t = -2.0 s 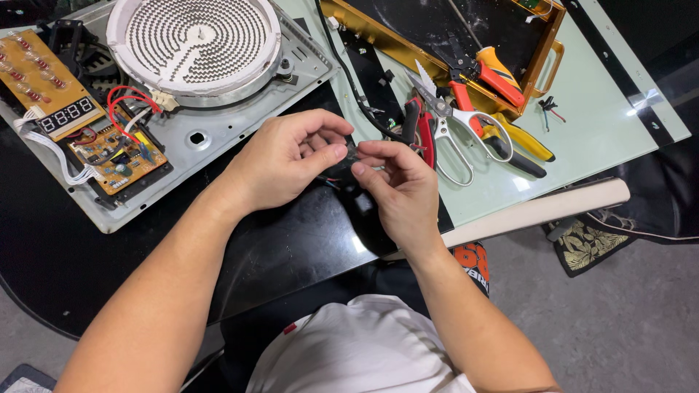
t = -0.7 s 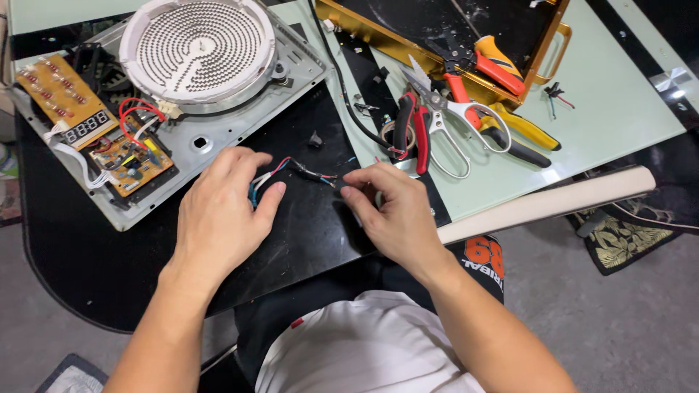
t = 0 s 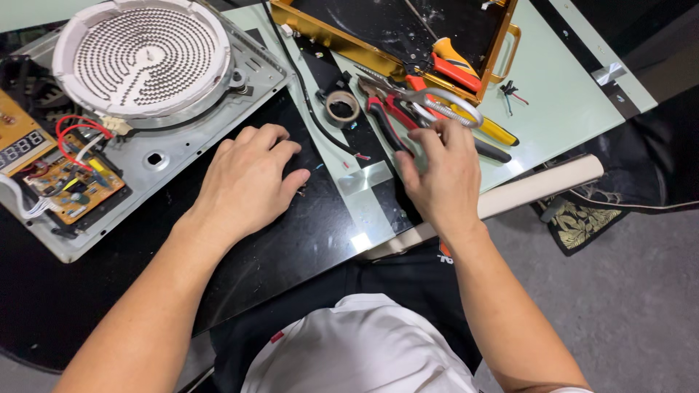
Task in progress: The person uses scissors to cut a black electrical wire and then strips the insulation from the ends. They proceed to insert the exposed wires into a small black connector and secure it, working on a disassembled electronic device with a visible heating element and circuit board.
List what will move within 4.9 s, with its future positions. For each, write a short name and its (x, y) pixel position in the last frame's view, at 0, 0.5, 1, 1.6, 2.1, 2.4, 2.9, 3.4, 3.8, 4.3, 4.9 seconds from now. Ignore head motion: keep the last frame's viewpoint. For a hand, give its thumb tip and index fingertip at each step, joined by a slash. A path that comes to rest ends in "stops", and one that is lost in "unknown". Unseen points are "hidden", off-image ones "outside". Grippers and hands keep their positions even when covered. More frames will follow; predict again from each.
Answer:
small black connector grommet: (292, 173) (292, 173) (292, 173) (292, 173) (292, 173) (292, 173) (288, 176) (218, 165) (160, 156) (139, 162) (144, 161)
silver-handled scissors: (417, 98) (402, 128) (414, 115) (404, 116) stops
red and black pliers: (386, 114) (381, 135) (399, 119) (405, 129) stops
left hand: (303, 176)/(295, 150) (300, 177)/(296, 161) (296, 178)/(291, 162) (223, 150)/(213, 137) (203, 142)/(192, 145) (196, 141)/(182, 142) (196, 146)/(187, 144) (132, 185)/(105, 170) (148, 286)/(108, 215) (127, 256)/(70, 214) (134, 249)/(72, 227)
right hand: (400, 156)/(414, 135) (388, 176)/(396, 163) (382, 177)/(389, 159) (354, 200)/(362, 177) (350, 196)/(352, 186) (351, 195)/(352, 183) (314, 192)/(298, 177) (268, 175)/(262, 166) (176, 158)/(157, 149) (170, 160)/(130, 137) (174, 159)/(153, 149)

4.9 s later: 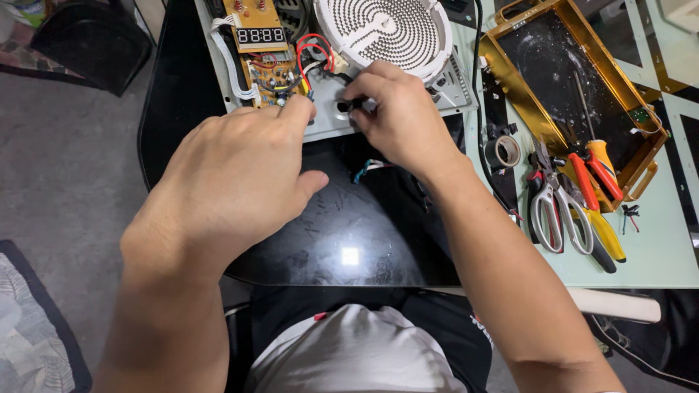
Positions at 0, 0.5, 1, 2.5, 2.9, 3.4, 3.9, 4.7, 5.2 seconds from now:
small black connector grommet: (346, 106) (345, 104) (343, 108) (352, 106) (387, 91) (489, 131) (582, 156) (618, 208) (580, 196)
open cooker base with heating element and circuit boards: (336, 52) (336, 52) (336, 52) (336, 52) (336, 52) (327, 81) outside (339, 2) outside
left hand: (319, 181)/(291, 134) (320, 182)/(294, 136) (320, 181)/(292, 128) (325, 222)/(311, 152) (374, 178)/(351, 131) (282, 119)/(307, 106) (237, 25)/(263, 23) (262, 23)/(297, 24) (251, 9)/(286, 18)
right hand: (356, 115)/(350, 98) (357, 109)/(346, 90) (350, 102)/(333, 95) (359, 118)/(352, 83) (386, 100)/(388, 75) (489, 136)/(499, 118) (579, 158)/(594, 147) (607, 210)/(631, 199) (570, 200)/(580, 180)

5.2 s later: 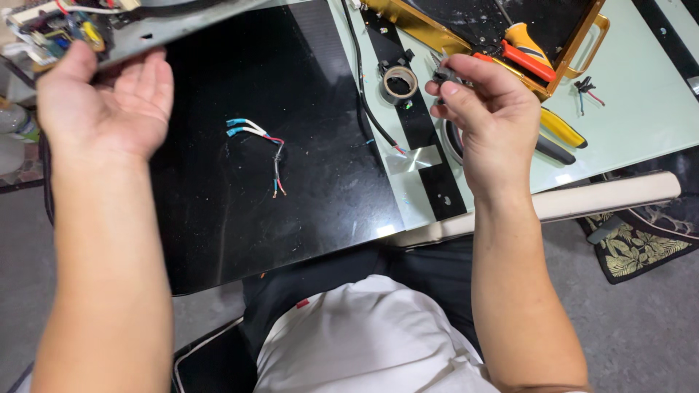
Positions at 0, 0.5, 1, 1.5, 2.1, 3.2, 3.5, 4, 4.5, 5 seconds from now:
small black connector grommet: (443, 75) (274, 105) (231, 97) (224, 90) (216, 82) (230, 77) (182, 81) (184, 80) (186, 79) (191, 82)
open cooker base with heating element and circuit boards: (137, 9) (186, 52) (160, 40) (158, 34) (164, 36) (161, 45) (156, 42) (153, 43) (157, 42) (163, 45)
left hand: (75, 43)/(124, 37) (171, 107)/(191, 90) (143, 98)/(172, 87) (153, 103)/(170, 92) (161, 106)/(176, 88) (162, 111)/(179, 93) (162, 112)/(179, 94) (166, 115)/(182, 98) (166, 115)/(185, 93) (174, 117)/(189, 98)
right hand: (447, 85)/(451, 60) (281, 117)/(279, 91) (239, 100)/(235, 90) (221, 91)/(213, 84) (230, 92)/(221, 87) (230, 83)/(234, 68) (195, 80)/(181, 66) (193, 87)/(179, 83) (200, 78)/(189, 73) (203, 84)/(193, 82)

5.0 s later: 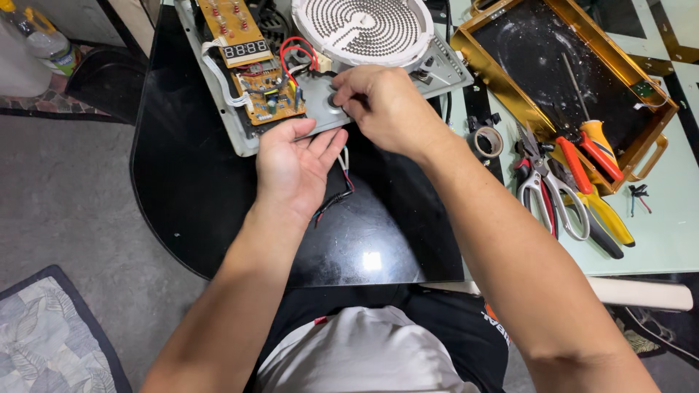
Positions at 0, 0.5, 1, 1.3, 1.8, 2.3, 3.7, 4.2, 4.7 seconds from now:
short wire harness with blue terminals: (352, 189) (352, 189) (352, 189) (352, 189) (352, 189) (352, 189) (320, 155) (345, 159) (334, 161)
small black connector grommet: (336, 96) (335, 104) (335, 106) (336, 103) (337, 105) (338, 107) (412, 184) (417, 195) (408, 202)
open cooker base with heating element and circuit boards: (323, 57) (327, 58) (330, 61) (333, 58) (337, 61) (339, 64) (378, 83) stops
left hand: (306, 121)/(319, 106) (304, 122)/(315, 110) (300, 119)/(316, 111) (298, 119)/(314, 111) (301, 117)/(320, 108) (302, 119)/(324, 111) (343, 175)/(345, 162) (380, 188)/(378, 154) (363, 185)/(363, 161)
right hand: (347, 102)/(338, 97) (347, 106)/(339, 102) (356, 112)/(338, 101) (355, 104)/(343, 92) (353, 115)/(334, 96) (351, 114)/(334, 99) (414, 197)/(409, 172) (419, 208)/(417, 179) (408, 213)/(406, 187)

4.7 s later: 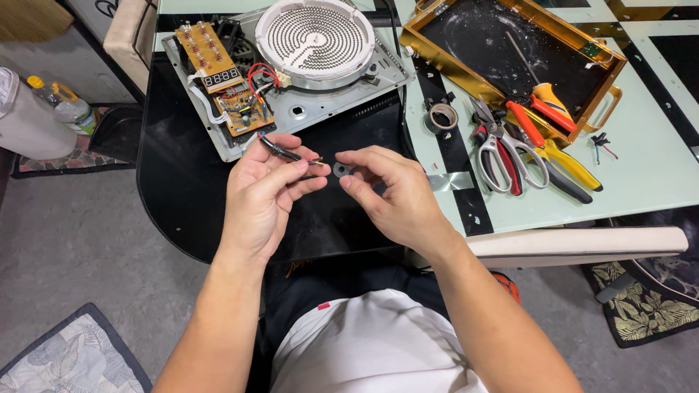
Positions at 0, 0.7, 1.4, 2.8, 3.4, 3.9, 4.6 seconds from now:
short wire harness with blue terminals: (281, 151) (281, 161) (286, 168) (285, 168) (297, 170) stops
small black connector grommet: (342, 170) (340, 169) (345, 169) hidden (363, 182) (363, 186) (363, 190)
left hand: (298, 162)/(296, 142) (317, 172)/(305, 158) (324, 173)/(308, 162) (322, 169)/(309, 163) (328, 180)/(321, 169) (332, 188)/(323, 176) (332, 182)/(323, 169)
right hand: (344, 180)/(338, 158) (340, 181)/(338, 155) (343, 182)/(340, 154) (350, 170)/(345, 150) (340, 183)/(345, 181) (352, 184)/(351, 193) (341, 189)/(347, 180)

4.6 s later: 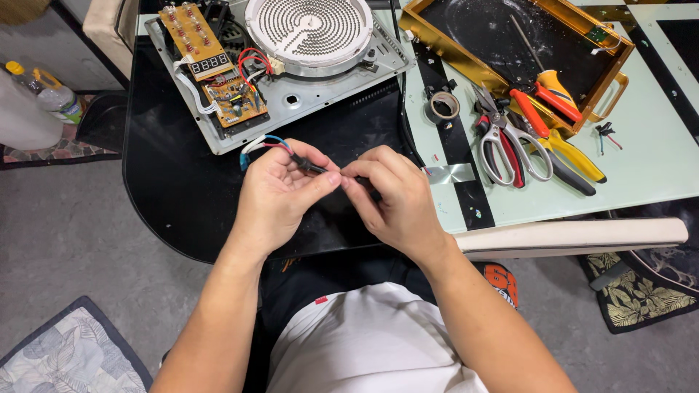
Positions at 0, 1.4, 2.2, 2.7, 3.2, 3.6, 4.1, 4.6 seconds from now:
short wire harness with blue terminals: (299, 160) (295, 156) (301, 167) (309, 168) (312, 166) (314, 172) (323, 170) (330, 169)
small black connector grommet: (366, 183) (354, 174) (352, 174) (356, 176) (356, 176) (359, 174) (364, 171) (364, 164)
left hand: (334, 175)/(324, 161) (332, 165)/(315, 149) (341, 177)/(323, 167) (344, 172)/(335, 169) (339, 167)/(342, 166) (340, 175)/(336, 166) (345, 172)/(344, 162) (340, 165)/(351, 163)
right hand: (343, 182)/(349, 172) (345, 186)/(355, 150) (343, 187)/(365, 152) (346, 186)/(353, 166) (348, 189)/(351, 164) (351, 193)/(351, 157) (357, 184)/(365, 164) (362, 179)/(366, 155)

